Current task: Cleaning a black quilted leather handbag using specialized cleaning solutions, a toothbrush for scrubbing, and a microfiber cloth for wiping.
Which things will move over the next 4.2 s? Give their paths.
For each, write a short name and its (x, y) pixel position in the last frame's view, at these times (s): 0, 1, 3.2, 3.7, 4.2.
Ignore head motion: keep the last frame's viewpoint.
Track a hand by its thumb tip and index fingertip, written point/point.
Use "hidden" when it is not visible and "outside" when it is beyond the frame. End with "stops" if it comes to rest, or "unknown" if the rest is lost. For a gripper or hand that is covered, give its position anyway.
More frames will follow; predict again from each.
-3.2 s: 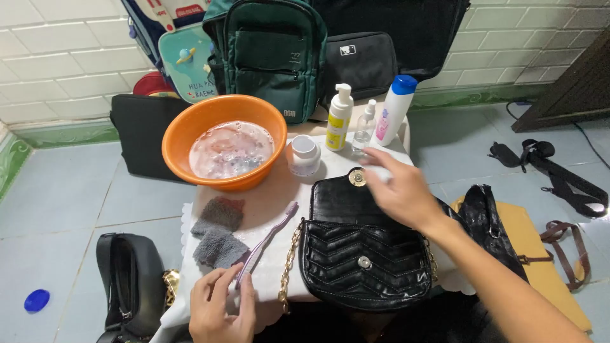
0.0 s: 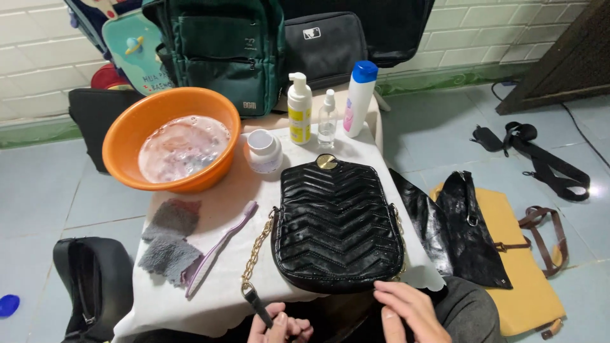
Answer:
small clear spray bottle: (327, 120) (327, 120) (438, 231) outside (354, 319)
left hand: (282, 318)/(281, 307) outside unknown
right hand: (382, 311)/(374, 301) (384, 310)/(379, 301) (457, 212)/(413, 195) outside/(402, 339) outside/(459, 323)

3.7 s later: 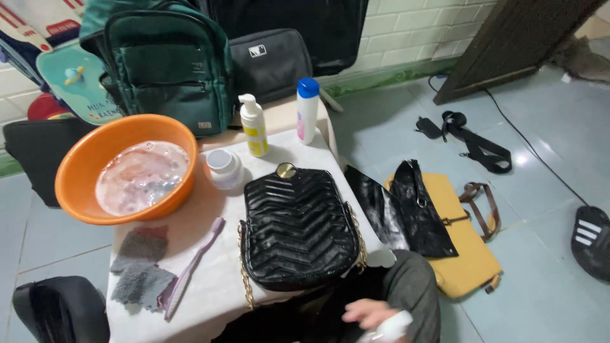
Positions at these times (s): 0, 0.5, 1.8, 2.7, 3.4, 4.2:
small clear spray bottle: (389, 331) (324, 317) (333, 289) (343, 273) (328, 242) (359, 219)
right hand: (388, 333)/(365, 326) (390, 325)/(413, 302) (343, 309)/(353, 260) (335, 274)/(352, 214) (340, 257)/(308, 224) (371, 230)/(342, 199)

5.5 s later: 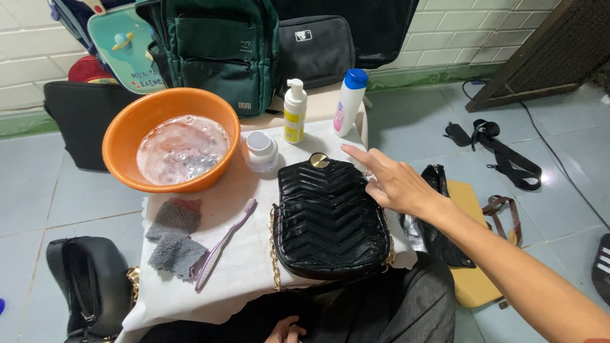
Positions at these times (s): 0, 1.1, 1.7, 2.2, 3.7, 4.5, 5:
small clear spray bottle: (368, 174) (356, 126) (319, 114) stops
gray microfiber cloth: (178, 255) (178, 255) (178, 255) (178, 255) (338, 310) (348, 185) (301, 184)
left hand: (292, 329)/(294, 319) (294, 323)/(295, 316) (291, 329)/(293, 319) (231, 268)/(218, 247) (339, 307)/(334, 272) (309, 243)/(296, 212) (304, 248)/(278, 207)
right hand: (376, 183)/(346, 145) (340, 123)/(352, 106) (310, 105)/(316, 93) (363, 159)/(363, 133) (365, 316)/(330, 287) (335, 204)/(341, 181) (304, 199)/(289, 183)

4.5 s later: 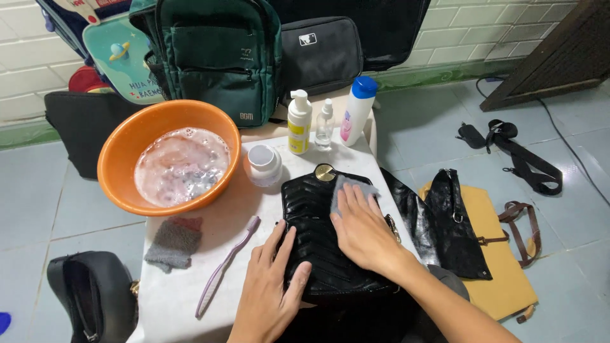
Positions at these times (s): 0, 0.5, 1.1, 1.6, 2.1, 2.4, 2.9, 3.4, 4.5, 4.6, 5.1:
gray microfiber cloth: (351, 197) (298, 196) (307, 208) (336, 205) (339, 179) (328, 193) (329, 239) (304, 238) (366, 238) (375, 242) (359, 197)
left hand: (308, 268)/(294, 232) (302, 271)/(274, 227) (305, 271)/(283, 229) (303, 270)/(282, 228) (301, 272)/(281, 230) (301, 274)/(281, 231) (300, 271)/(280, 230) (288, 275)/(281, 229) (293, 267)/(273, 227) (290, 267)/(274, 227) (286, 269)/(273, 227)
right hand: (337, 220)/(343, 194) (303, 217)/(288, 198) (314, 243)/(293, 209) (345, 230)/(325, 202) (328, 196)/(331, 172) (319, 216)/(319, 189) (339, 272)/(319, 247) (313, 268)/(293, 242) (369, 274)/(357, 239) (364, 280)/(362, 244) (355, 218)/(354, 191)

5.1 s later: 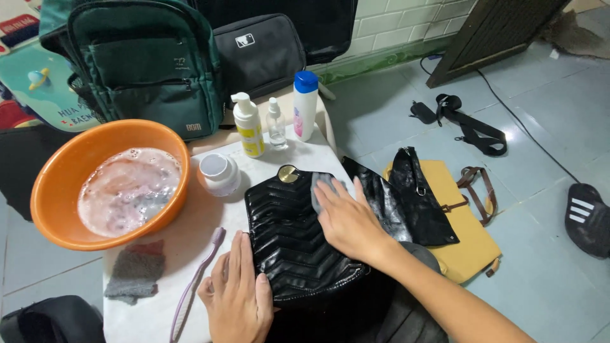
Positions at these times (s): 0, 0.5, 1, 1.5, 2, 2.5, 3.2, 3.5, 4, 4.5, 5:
black quilted leather handbag: (303, 236) (303, 236) (303, 236) (303, 236) (303, 236) (303, 236) (303, 236) (303, 236) (303, 236) (322, 253) (306, 234)
gray microfiber cloth: (325, 192) (322, 182) (310, 196) (312, 193) (312, 258) (270, 250) (342, 230) (278, 205) (318, 196) (320, 300) (281, 241)
left hand: (262, 279)/(242, 240) (269, 281)/(245, 241) (270, 281)/(245, 242) (271, 281)/(244, 242) (268, 282)/(245, 242) (268, 276)/(242, 242) (261, 284)/(245, 242) (264, 286)/(246, 243) (262, 283)/(242, 241) (268, 285)/(253, 243) (303, 314)/(246, 256)
right hand: (324, 215)/(320, 187) (310, 204)/(318, 176) (306, 218)/(301, 198) (311, 209)/(302, 198) (330, 285)/(303, 267) (283, 307)/(258, 267) (329, 277)/(331, 219) (255, 244)/(263, 201) (313, 212)/(313, 204) (323, 338)/(308, 303) (329, 292)/(267, 241)

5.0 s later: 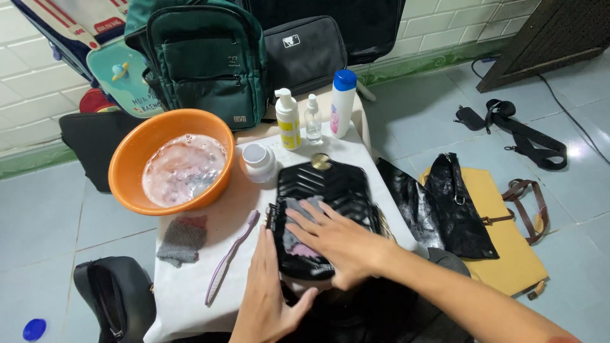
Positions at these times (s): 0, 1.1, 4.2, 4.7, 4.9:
gray microfiber cloth: (303, 226) (360, 257) (183, 279) stops
left hand: (316, 293)/(270, 233) (303, 289)/(271, 240) (367, 128)/(336, 94) (355, 120)/(333, 93) (357, 121)/(337, 91)
right hand: (343, 279)/(291, 223) (371, 285)/(357, 255) unknown

